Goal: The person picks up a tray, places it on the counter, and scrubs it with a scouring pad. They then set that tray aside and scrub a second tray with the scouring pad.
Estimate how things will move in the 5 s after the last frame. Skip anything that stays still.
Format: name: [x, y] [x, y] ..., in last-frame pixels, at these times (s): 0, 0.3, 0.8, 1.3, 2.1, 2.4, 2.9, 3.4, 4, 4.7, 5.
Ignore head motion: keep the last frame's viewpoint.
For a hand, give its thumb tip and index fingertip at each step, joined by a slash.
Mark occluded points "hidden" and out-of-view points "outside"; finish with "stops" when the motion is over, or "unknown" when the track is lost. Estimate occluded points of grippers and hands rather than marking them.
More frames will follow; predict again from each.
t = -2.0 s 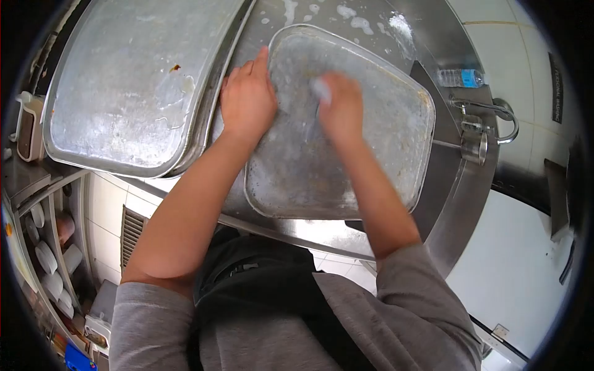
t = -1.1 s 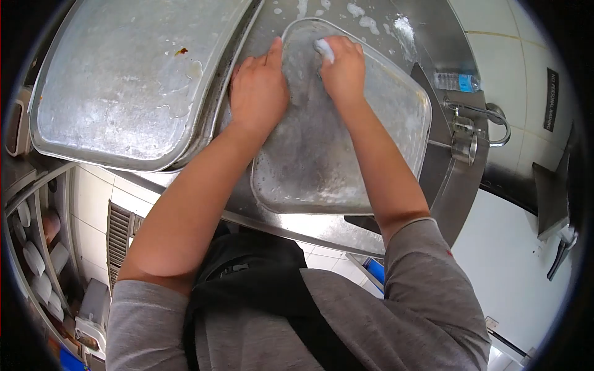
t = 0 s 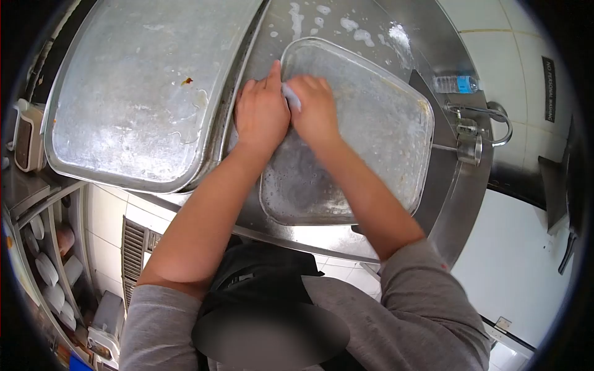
stained metal baking tray: [345, 134] [349, 133] [383, 148] [375, 136] [372, 129] [376, 129] [377, 129] [375, 126] stops
dark scouring pad with white backing: [293, 96] [291, 76] [303, 148] [341, 71] [360, 36] [358, 37] [337, 70] [365, 32] [342, 67] [349, 82] [334, 125]
left hand: [274, 89]/[273, 62] [275, 89]/[273, 62] [305, 107]/[300, 77] [310, 102]/[313, 82] [304, 107]/[309, 87] [304, 107]/[309, 87] [302, 109]/[307, 88] [305, 107]/[310, 85] stops
right hand: [293, 90]/[288, 80] [293, 75]/[292, 64] [295, 168]/[286, 157] [338, 76]/[340, 65] [350, 50]/[353, 40] [349, 50]/[353, 40] [338, 71]/[341, 61] [358, 44]/[358, 36] [341, 75]/[342, 60] [350, 86]/[349, 74] [337, 123]/[335, 112]

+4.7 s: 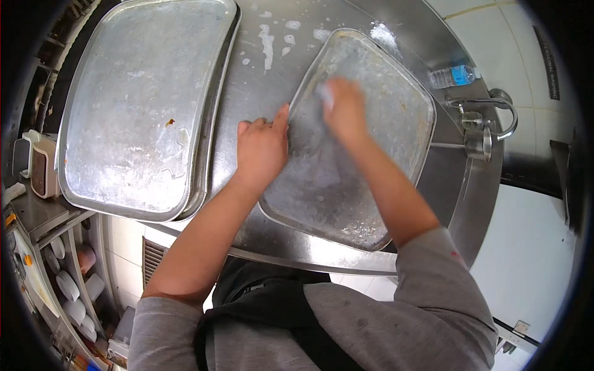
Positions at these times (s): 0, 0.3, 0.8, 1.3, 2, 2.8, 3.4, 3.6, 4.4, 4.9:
stained metal baking tray: [350, 141] [353, 140] [361, 144] [350, 159] [346, 185] [337, 175] [332, 191] [332, 196] [336, 201] [343, 204]
dark scouring pad with white backing: [328, 96] [316, 143] [357, 125] [447, 206] [412, 285] [378, 229] [271, 248] [347, 255] [332, 262] [365, 260]
left hand: [283, 128]/[287, 106] [282, 127]/[286, 105] [285, 130]/[286, 108] [264, 192]/[266, 166] [264, 215]/[266, 194] [230, 167]/[217, 141] [242, 159]/[241, 143] [243, 167]/[240, 150] [255, 164]/[251, 145] [262, 168]/[259, 148]
right hand: [330, 99]/[327, 88] [319, 140]/[315, 130] [358, 126]/[359, 116] [467, 182]/[461, 180] [427, 275]/[423, 276] [380, 234]/[374, 232] [288, 251]/[277, 249] [340, 256]/[331, 256] [335, 263]/[326, 261] [370, 265]/[361, 259]

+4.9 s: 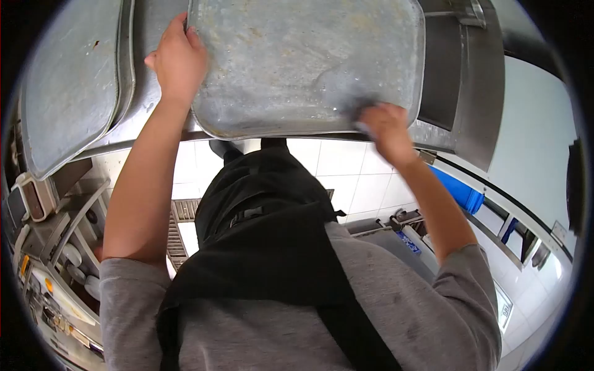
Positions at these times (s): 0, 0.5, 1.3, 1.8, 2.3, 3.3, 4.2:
stained metal baking tray: [308, 45] [313, 36] [320, 38] [324, 46] [322, 46] [316, 33] [315, 39]
dark scouring pad with white backing: [366, 121] [295, 125] [390, 97] [353, 109] [307, 119] [334, 130] [308, 112]
left hand: [192, 31]/[185, 17] [201, 32]/[192, 18] [206, 38]/[194, 21] [209, 33]/[201, 15] [213, 33]/[205, 15] outside outside
right hand: [375, 128]/[360, 120] [304, 135]/[288, 126] [392, 104]/[384, 93] [354, 115]/[348, 107] [313, 125]/[302, 117] [337, 132]/[330, 127] [305, 117]/[299, 106]

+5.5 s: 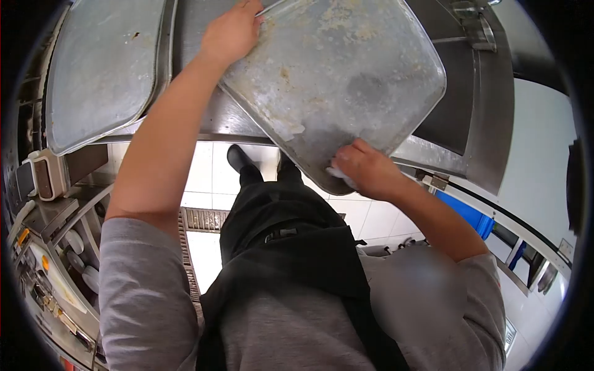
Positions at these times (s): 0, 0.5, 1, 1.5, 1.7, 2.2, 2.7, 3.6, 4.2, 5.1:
stained metal baking tray: [338, 80] [321, 73] [312, 66] [310, 61] [306, 61] [307, 57] [308, 57] [305, 49] [302, 36] [301, 36]
dark scouring pad with white backing: [340, 172] [309, 161] [276, 127] [233, 82] [315, 158] [319, 161] [297, 99] [270, 54] [283, 73] [293, 76]
left hand: [254, 19]/[252, 14] [243, 19]/[243, 15] [245, 17]/[245, 15] [241, 16]/[240, 15] [242, 16]/[241, 14] [242, 14]/[240, 15] [245, 16]/[242, 15] [239, 13]/[237, 11] [232, 12]/[236, 1] [230, 12]/[234, 1]
right hand: [346, 172]/[337, 162] [308, 158]/[294, 148] [281, 124]/[266, 114] [242, 90]/[224, 75] [320, 157]/[302, 145] [319, 154]/[300, 139] [300, 98]/[290, 86] [266, 50]/[264, 43] [284, 72]/[279, 60] [291, 79]/[290, 67]

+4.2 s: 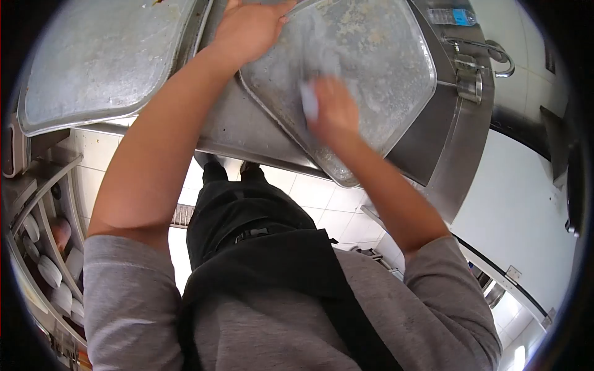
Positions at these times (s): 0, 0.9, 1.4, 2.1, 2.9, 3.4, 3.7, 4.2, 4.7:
stained metal baking tray: [340, 70] [340, 70] [339, 72] [347, 59] [351, 57] [356, 55] [369, 57] [368, 70] [371, 73]
dark scouring pad with white backing: [310, 100] [317, 104] [339, 121] [313, 21] [347, 22] [371, 2] [350, 28] [414, 120] [382, 128]
left hand: [282, 17]/[286, 5] [280, 16]/[285, 4] [283, 18]/[287, 6] [280, 13]/outside [285, 20]/[294, 6] [284, 19]/[296, 4] [290, 15]/outside [265, 113]/[277, 72] [296, 28]/outside
right hand: [310, 99]/[311, 87] [314, 106]/[318, 96] [333, 117]/[340, 111] [308, 34]/[311, 23] [344, 25]/[350, 18] [365, 4]/[373, 2] [347, 28]/[357, 19] [433, 101]/[422, 99] [379, 132]/[386, 114]

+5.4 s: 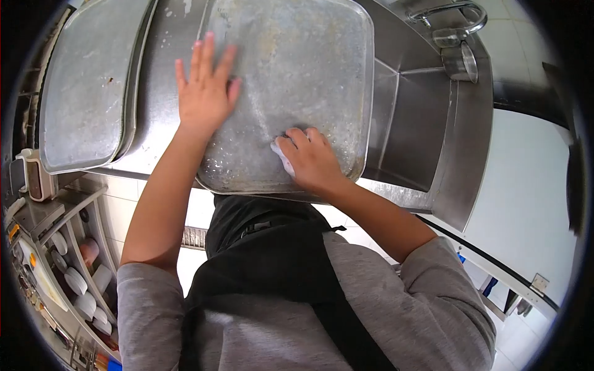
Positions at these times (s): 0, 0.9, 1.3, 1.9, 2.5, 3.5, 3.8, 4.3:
stained metal baking tray: [288, 89] [274, 105] [267, 114] [271, 119] [275, 119] [278, 115] stops
dark scouring pad with white backing: [285, 154] [359, 105] [350, 186] [304, 192] [212, 188] [256, 196] [210, 192] [211, 193]
left hand: [225, 75]/[215, 45] [252, 110]/[257, 73] [206, 75]/[208, 46] [199, 76]/[199, 58] [202, 77]/[203, 59] [207, 75]/[207, 57] stops
right hand: [289, 159]/[280, 143] [366, 105]/[363, 98] [351, 186]/[345, 182] [305, 201]/[294, 189] [228, 191]/[223, 183] [258, 195]/[253, 187] [216, 192]/[212, 183] [228, 191]/[224, 186]

